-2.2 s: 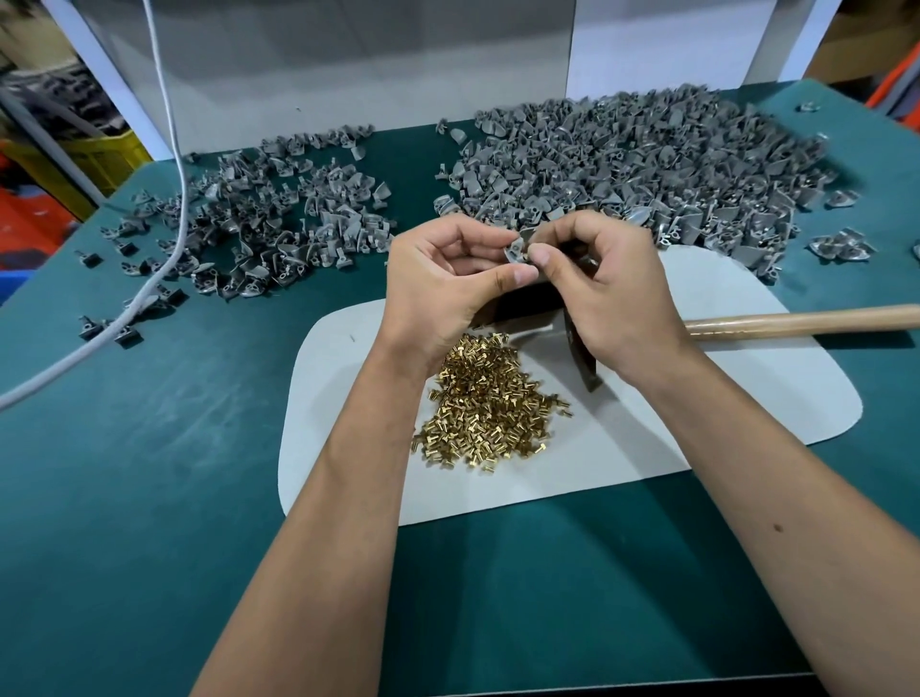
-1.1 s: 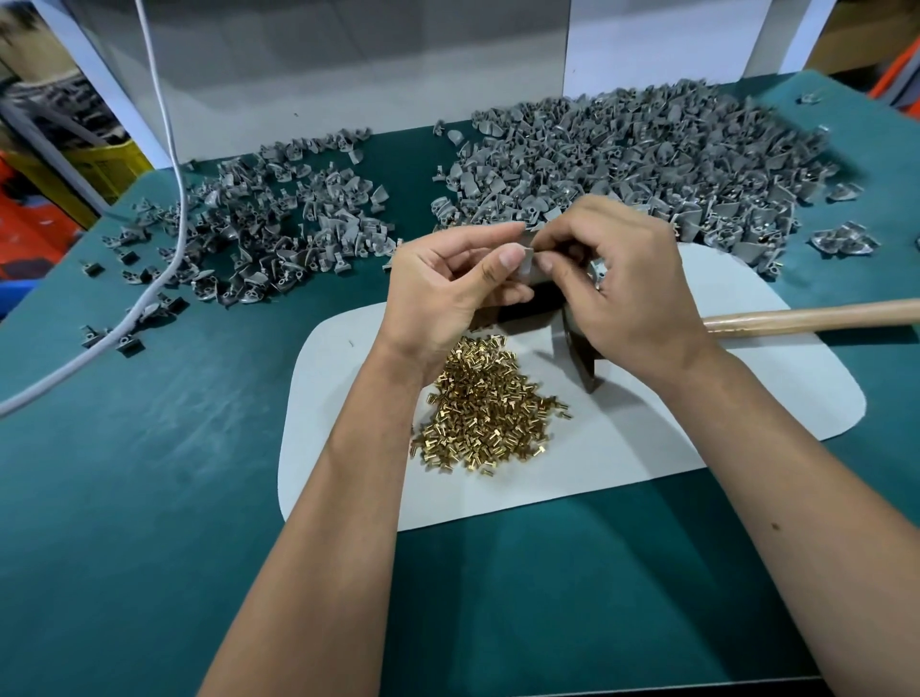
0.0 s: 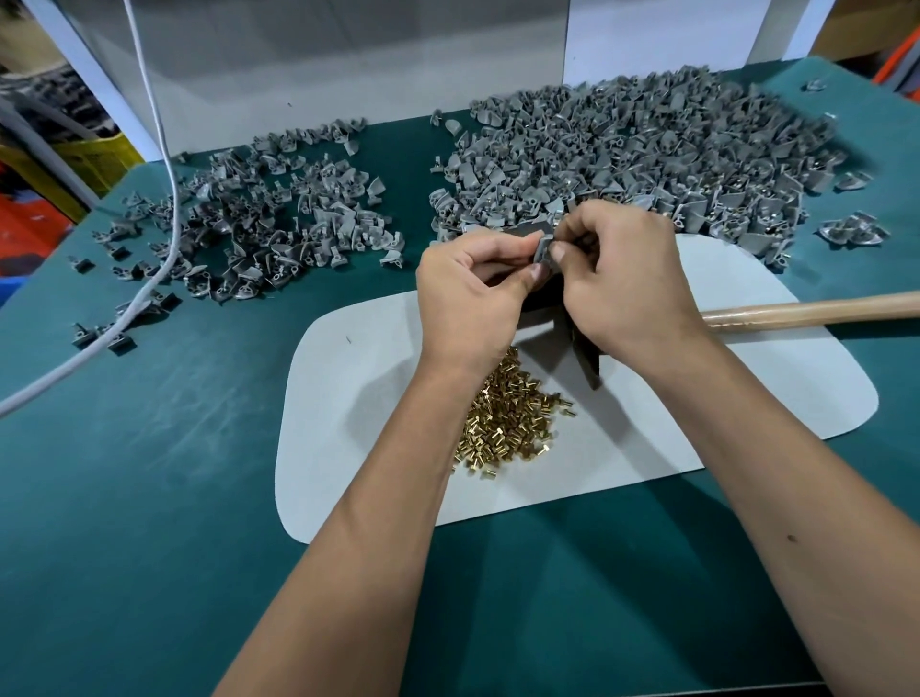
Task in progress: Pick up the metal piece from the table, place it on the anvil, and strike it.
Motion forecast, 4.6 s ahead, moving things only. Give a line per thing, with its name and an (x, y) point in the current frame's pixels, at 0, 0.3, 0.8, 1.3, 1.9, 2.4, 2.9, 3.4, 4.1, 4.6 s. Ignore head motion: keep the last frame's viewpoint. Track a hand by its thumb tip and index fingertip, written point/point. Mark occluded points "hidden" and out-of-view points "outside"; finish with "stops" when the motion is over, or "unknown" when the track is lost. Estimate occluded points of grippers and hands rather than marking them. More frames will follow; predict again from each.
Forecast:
wooden-handled hammer: (586, 351) (586, 351) (591, 340) (556, 190) (523, 138) (516, 195) (512, 203) (533, 112) (576, 339) (581, 353)
small gray metal piece: (543, 250) (536, 244) (500, 258) (504, 261) (505, 258) (504, 260) (497, 262) (504, 259) (501, 254) (503, 251)
left hand: (536, 280)/(533, 251) (543, 270)/(532, 234) (482, 259)/(486, 247) (489, 259)/(487, 243) (490, 260)/(491, 258) (487, 263)/(492, 258) (486, 263)/(490, 257) (490, 267)/(493, 262) (489, 270)/(496, 267) (487, 256)/(493, 253)
right hand: (562, 243)/(551, 246) (554, 235)/(540, 242) (622, 354)/(624, 336) (565, 202)/(588, 244) (527, 163)/(538, 186) (522, 189)/(549, 216) (516, 207)/(535, 235) (532, 151)/(549, 171) (601, 347)/(596, 329) (489, 260)/(488, 244)

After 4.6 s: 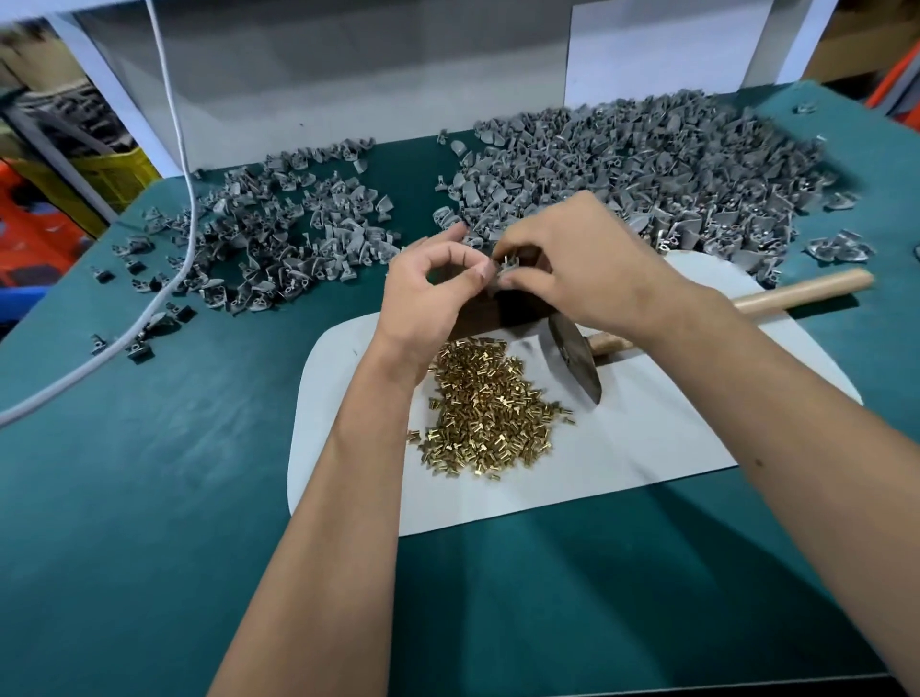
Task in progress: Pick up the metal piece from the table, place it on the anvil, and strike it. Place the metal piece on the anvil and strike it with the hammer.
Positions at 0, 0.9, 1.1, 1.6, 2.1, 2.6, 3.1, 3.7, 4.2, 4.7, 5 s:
small gray metal piece: hidden hidden hidden (379, 248) (450, 244) (506, 250) (525, 255) (533, 261) (524, 262) (534, 267) (536, 254)
left hand: (490, 271)/(495, 269) (375, 293)/(379, 288) (375, 279)/(364, 296) (381, 252)/(373, 252) (462, 252)/(457, 226) (504, 257)/(498, 238) (525, 286)/(520, 245) (533, 295)/(528, 253) (525, 292)/(522, 251) (521, 272)/(532, 253) (542, 288)/(530, 252)
right hand: (491, 276)/(491, 261) (417, 357)/(428, 348) (403, 448)/(398, 428) (437, 402)/(431, 423) (511, 304)/(507, 295) (538, 258)/(533, 245) (540, 255)/(534, 240) (549, 262)/(540, 257) (550, 264)/(537, 252) (558, 252)/(551, 247) (555, 247)/(550, 247)

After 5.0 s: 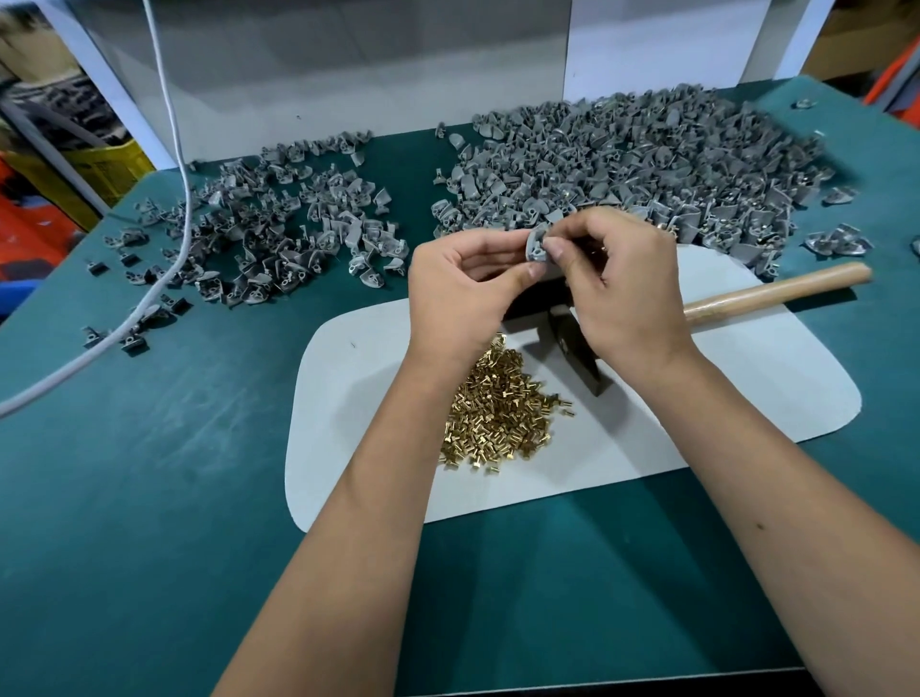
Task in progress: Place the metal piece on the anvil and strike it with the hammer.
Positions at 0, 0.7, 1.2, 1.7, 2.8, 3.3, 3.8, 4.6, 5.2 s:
wooden-handled hammer: (576, 352) (576, 352) (576, 352) (576, 352) (576, 352) (576, 352) (576, 348) (547, 148) (524, 154)
small gray metal piece: (536, 246) (534, 246) (541, 252) (527, 240) (535, 247) (537, 257) (502, 270) stops
left hand: (542, 280)/(530, 243) (538, 273)/(528, 251) (538, 277)/(532, 257) (534, 274)/(515, 244) (529, 268)/(529, 241) (534, 282)/(533, 253) (492, 275)/(499, 259) (496, 282)/(501, 272) (495, 283)/(498, 272)
right hand: (555, 239)/(550, 239) (555, 240)/(549, 245) (558, 247)/(548, 249) (556, 234)/(548, 228) (555, 246)/(550, 248) (555, 257)/(548, 256) (613, 361)/(609, 333) (559, 173)/(564, 203) (539, 176)/(547, 195)

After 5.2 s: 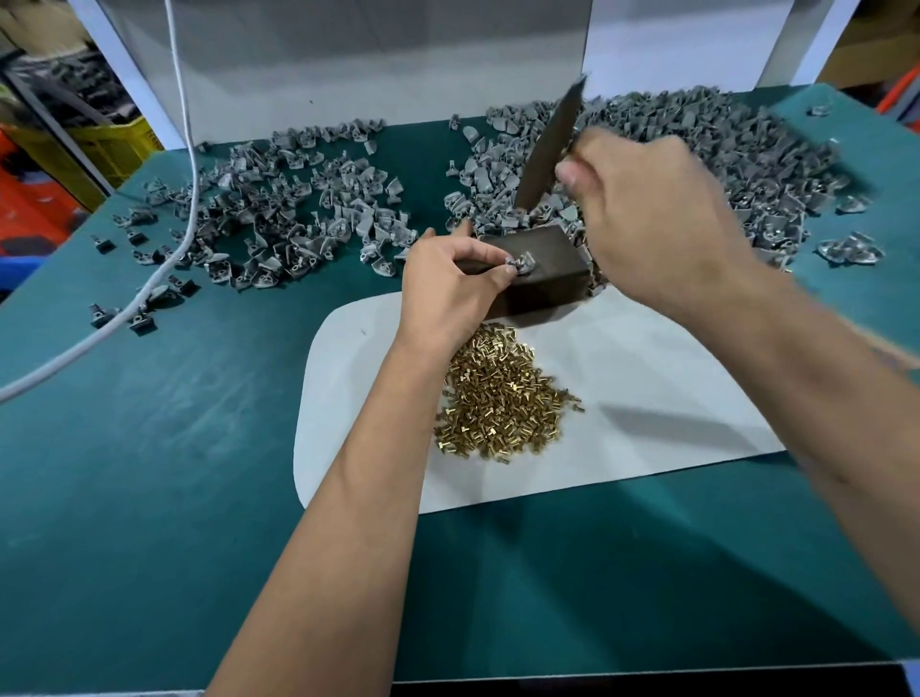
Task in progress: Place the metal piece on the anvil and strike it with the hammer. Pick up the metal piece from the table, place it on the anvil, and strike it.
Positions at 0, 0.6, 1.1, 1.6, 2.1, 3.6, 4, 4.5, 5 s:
wooden-handled hammer: (551, 147) (560, 135) (546, 203) (577, 250) (590, 342) stops
small gray metal piece: hidden hidden hidden hidden hidden hidden (383, 255) (380, 244) (430, 207)
left hand: (509, 276)/(512, 266) (512, 275)/(518, 262) (509, 277)/(516, 264) (507, 273)/(514, 264) (513, 268)/(522, 259) (402, 280)/(421, 271) (376, 270)/(397, 247) (376, 268)/(372, 239) (436, 221)/(428, 201)
right hand: (563, 169)/(569, 189) (566, 159)/(579, 181) (551, 195)/(568, 220) (575, 259)/(600, 274) (564, 281)/(558, 258) (557, 216)/(608, 224) (467, 296)/(493, 292) (425, 428)/(424, 429) (496, 312)/(492, 302)

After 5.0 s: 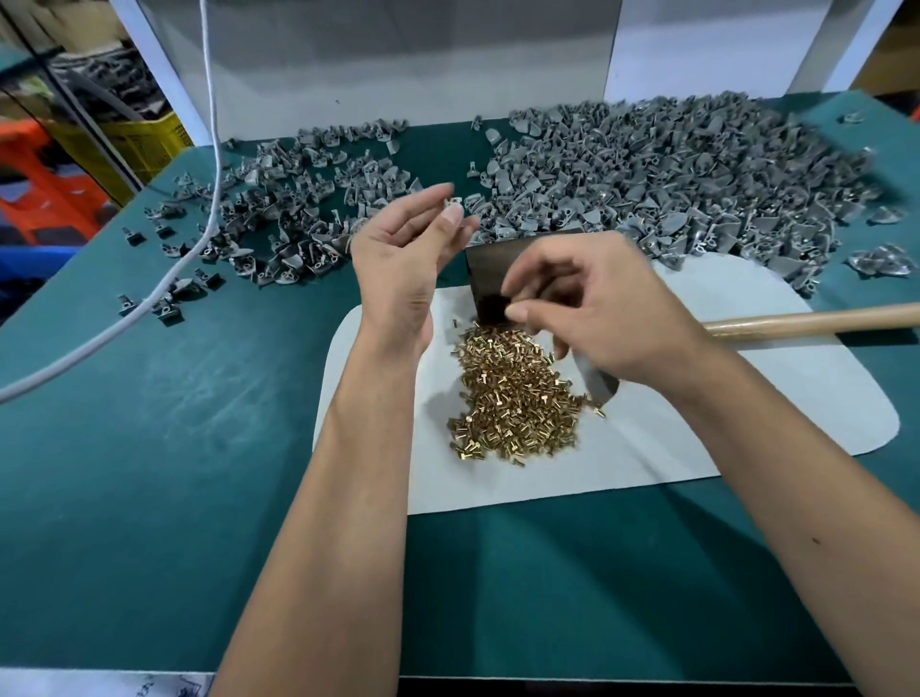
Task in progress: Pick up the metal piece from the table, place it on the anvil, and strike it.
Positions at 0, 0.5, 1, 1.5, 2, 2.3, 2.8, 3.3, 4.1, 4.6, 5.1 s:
wooden-handled hammer: (599, 374) (599, 374) (599, 374) (599, 374) (599, 374) (599, 374) (599, 374) (599, 374) (610, 342) (628, 205) (589, 207)
small gray metal piece: (454, 207) (551, 235) (572, 246) (572, 262) (565, 250) (570, 244) (584, 240) (589, 248) (548, 265) stops
left hand: (460, 221)/(452, 201) (558, 267)/(550, 220) (566, 282)/(560, 237) (567, 297)/(561, 252) (565, 286)/(556, 243) (569, 274)/(563, 241) (580, 275)/(569, 244) (579, 277)/(579, 256) (533, 255)/(538, 246) (535, 265)/(537, 250) (535, 267)/(539, 256)
right hand: (516, 313)/(514, 303) (586, 257)/(588, 237) (585, 251)/(613, 218) (589, 265)/(597, 233) (589, 255)/(591, 236) (589, 245)/(588, 238) (609, 239)/(605, 232) (612, 244)/(602, 241) (620, 356)/(622, 337) (630, 218)/(641, 260) (594, 204)/(602, 223)

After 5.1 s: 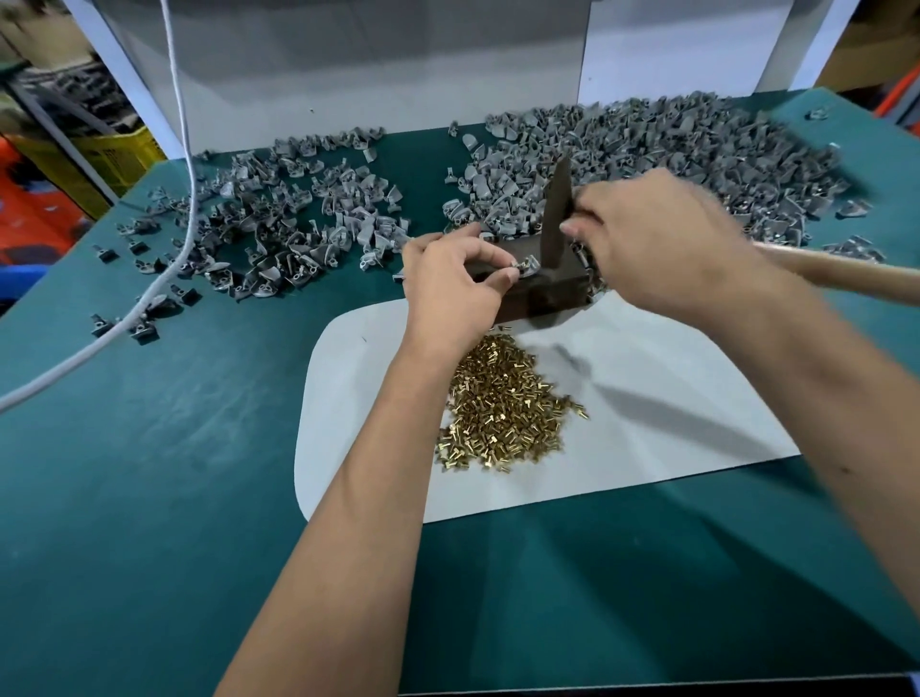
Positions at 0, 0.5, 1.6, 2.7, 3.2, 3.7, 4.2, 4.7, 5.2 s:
wooden-handled hammer: (556, 213) (573, 141) (543, 200) (595, 217) (622, 331) (618, 343) stops
small gray metal piece: (528, 266) (526, 267) (525, 267) (530, 269) (537, 270) (535, 266) (518, 268) (521, 272) (509, 271)
right hand: (567, 208)/(576, 227) (573, 162)/(579, 174) (556, 186)/(571, 204) (592, 240)/(604, 236) (618, 302)/(615, 293) (534, 280)/(530, 255) (513, 285)/(537, 267) (521, 290)/(546, 279) (642, 347)/(650, 334)

